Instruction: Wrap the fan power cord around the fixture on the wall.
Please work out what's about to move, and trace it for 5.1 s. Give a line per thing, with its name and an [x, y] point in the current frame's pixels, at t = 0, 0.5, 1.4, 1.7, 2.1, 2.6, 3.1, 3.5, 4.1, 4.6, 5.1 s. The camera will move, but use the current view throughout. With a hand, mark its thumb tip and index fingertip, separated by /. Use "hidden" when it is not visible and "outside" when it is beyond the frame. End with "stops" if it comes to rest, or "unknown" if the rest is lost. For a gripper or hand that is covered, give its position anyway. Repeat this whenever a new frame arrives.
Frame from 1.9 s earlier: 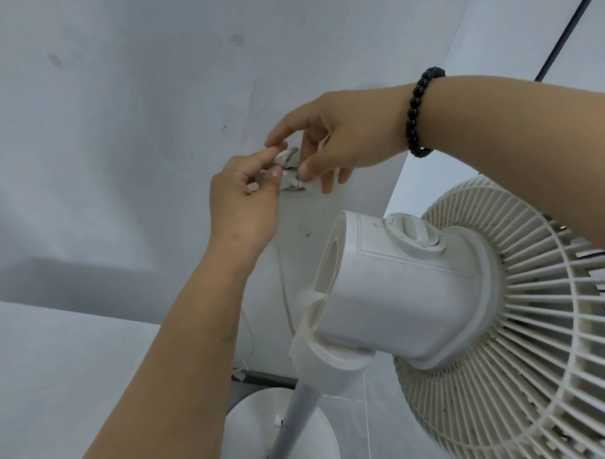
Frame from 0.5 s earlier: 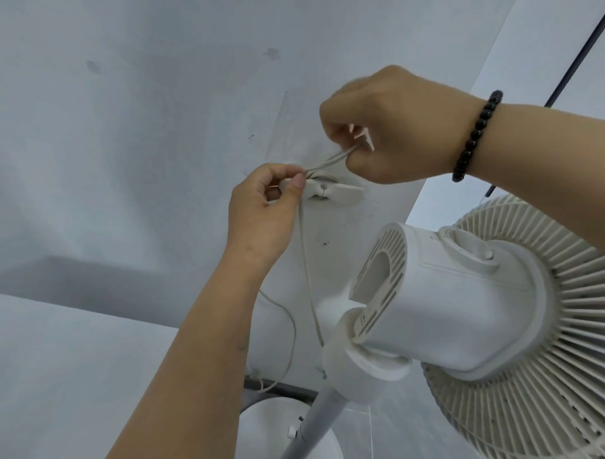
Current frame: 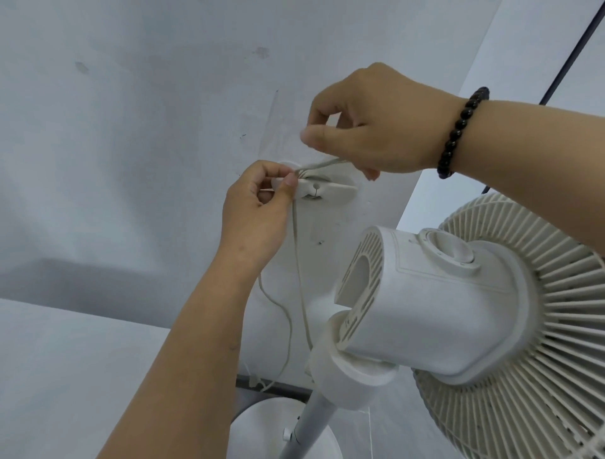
white fan power cord: [314, 167] [318, 172] [317, 179] [322, 191] [320, 193] [319, 187] [315, 188] [307, 195] [326, 177] [349, 206] [360, 216]
left hand: [293, 170]/[298, 173] [294, 172]/[300, 175] [292, 174]/[298, 176] [291, 172]/[298, 173] [293, 172]/[300, 174] [292, 175]/[298, 172] [280, 190]/[294, 213] [222, 148]/[243, 173] [307, 171]/[314, 179] [339, 192]/[324, 178] [350, 205]/[353, 176]
right hand: [306, 132]/[315, 149] [349, 157]/[358, 173] [340, 159]/[311, 145] [327, 140]/[330, 146] [345, 121]/[316, 115] [306, 172]/[320, 165] [329, 86]/[344, 97] [339, 92]/[348, 95] [328, 51]/[372, 91] [300, 169]/[335, 166] [352, 169]/[363, 188]

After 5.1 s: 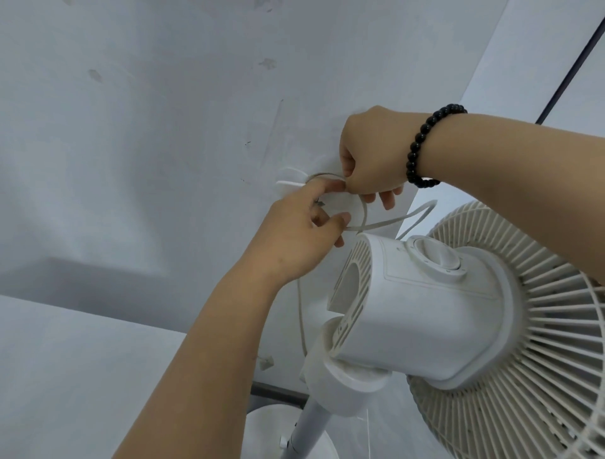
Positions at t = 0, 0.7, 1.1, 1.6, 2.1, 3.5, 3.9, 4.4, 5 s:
white fan power cord: [361, 222] [338, 189] [320, 183] [330, 238] [301, 232] [299, 211] [297, 207] [298, 204] [298, 230]
left hand: [351, 212]/[355, 183] [344, 211]/[327, 202] [348, 222]/[328, 214] [336, 225]/[322, 232] [306, 222]/[298, 226] [275, 212]/[264, 182] [259, 191]/[258, 183] [268, 186]/[259, 164] [279, 173]/[269, 152]
right hand: [354, 177]/[364, 195] [359, 188]/[370, 214] [351, 206]/[363, 220] [330, 203]/[357, 217] [330, 199]/[356, 216] [323, 202]/[357, 217] stops

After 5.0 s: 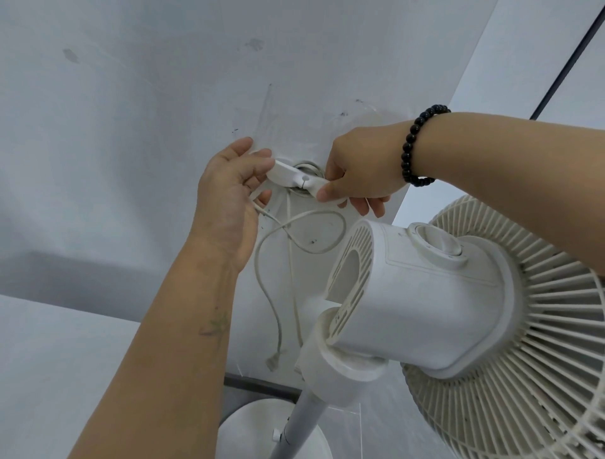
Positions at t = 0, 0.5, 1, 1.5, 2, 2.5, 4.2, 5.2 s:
white fan power cord: [287, 222] [310, 170] [287, 229] [308, 219] [325, 226] [325, 225] [309, 171] [293, 197]
left hand: [267, 161]/[257, 140] [301, 187]/[308, 139] [284, 159]/[282, 124] [305, 187]/[293, 149] [293, 181]/[295, 162] [290, 182]/[294, 161] [329, 196]/[334, 233] [261, 174]/[262, 204]
right hand: [315, 193]/[352, 209] [317, 192]/[350, 207] [273, 144]/[283, 146] [313, 154]/[301, 160] [329, 156]/[330, 163] [334, 174]/[349, 180] [346, 185]/[352, 190] [327, 188]/[346, 196]

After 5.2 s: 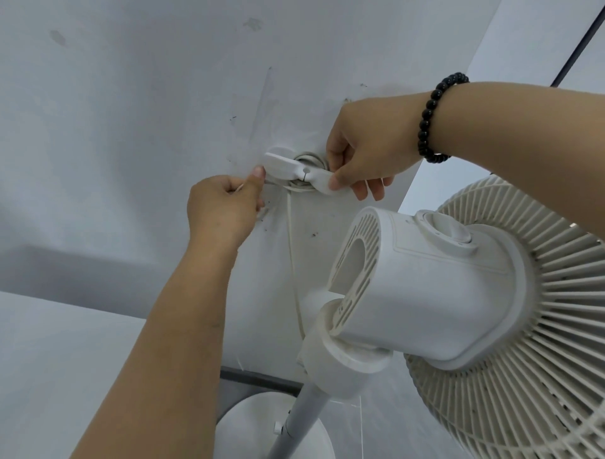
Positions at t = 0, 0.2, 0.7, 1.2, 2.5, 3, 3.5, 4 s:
white fan power cord: [294, 188] [293, 189] [293, 190] [301, 191] [302, 190] [292, 194] [296, 187] [312, 180]
left hand: [260, 165]/[262, 196] [250, 168]/[249, 180] [252, 140]/[228, 132] [267, 174]/[282, 142] [299, 269]/[292, 277] [234, 202]/[241, 209] [228, 134]/[252, 140] [345, 202]/[314, 140]
right hand: [329, 179]/[349, 187] [332, 178]/[352, 185] [330, 178]/[352, 185] [333, 177]/[354, 185] [331, 179]/[356, 189] [331, 177]/[358, 191] [331, 175]/[358, 193] [305, 128]/[342, 177]

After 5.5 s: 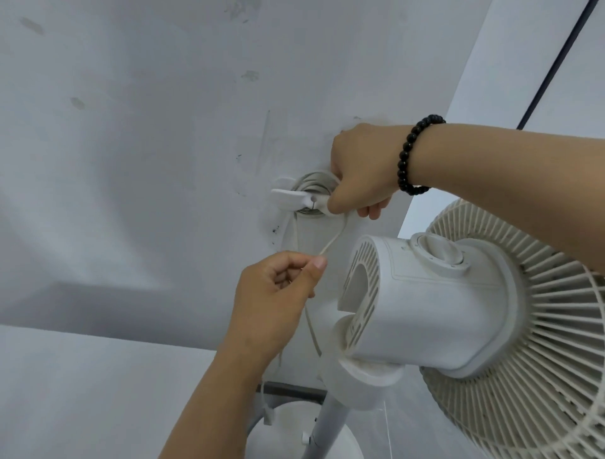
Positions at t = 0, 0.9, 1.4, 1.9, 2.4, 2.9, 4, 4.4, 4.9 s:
white fan power cord: [314, 213] [318, 211] [313, 214] [312, 213] [310, 214] [311, 214] [304, 220] [311, 215] [310, 216]
left hand: [321, 256]/[324, 264] [337, 243]/[337, 253] [350, 261]/[355, 274] [341, 246]/[343, 255] [319, 238]/[314, 254] [309, 256]/[300, 271] [250, 218]/[248, 220] [256, 201]/[256, 203] [254, 193]/[237, 192]
right hand: [326, 201]/[357, 213] [345, 216]/[385, 224] [339, 207]/[373, 219] [348, 180]/[368, 204] [347, 186]/[356, 184] [352, 179]/[354, 188] [314, 196]/[288, 175] [316, 192]/[290, 178] [321, 192]/[281, 180]

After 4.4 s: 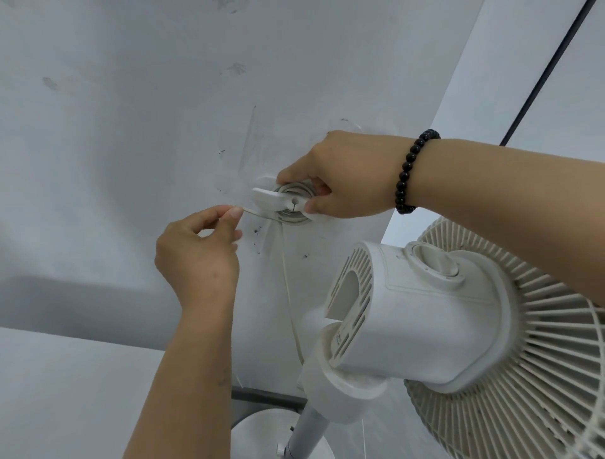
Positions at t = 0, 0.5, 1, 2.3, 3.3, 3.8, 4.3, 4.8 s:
white fan power cord: [292, 219] [291, 219] [290, 221] [289, 218] [296, 193] [293, 217] stops
left hand: [236, 202]/[235, 204] [234, 193]/[216, 191] [259, 182]/[248, 173] [277, 207]/[268, 208] [336, 217]/[338, 226] [339, 231]/[341, 248] [312, 231]/[314, 249] [294, 222]/[281, 236]
right hand: [297, 195]/[273, 180] [303, 196]/[263, 181] [305, 196]/[266, 182] [319, 159]/[320, 173] [341, 199]/[318, 186] unknown

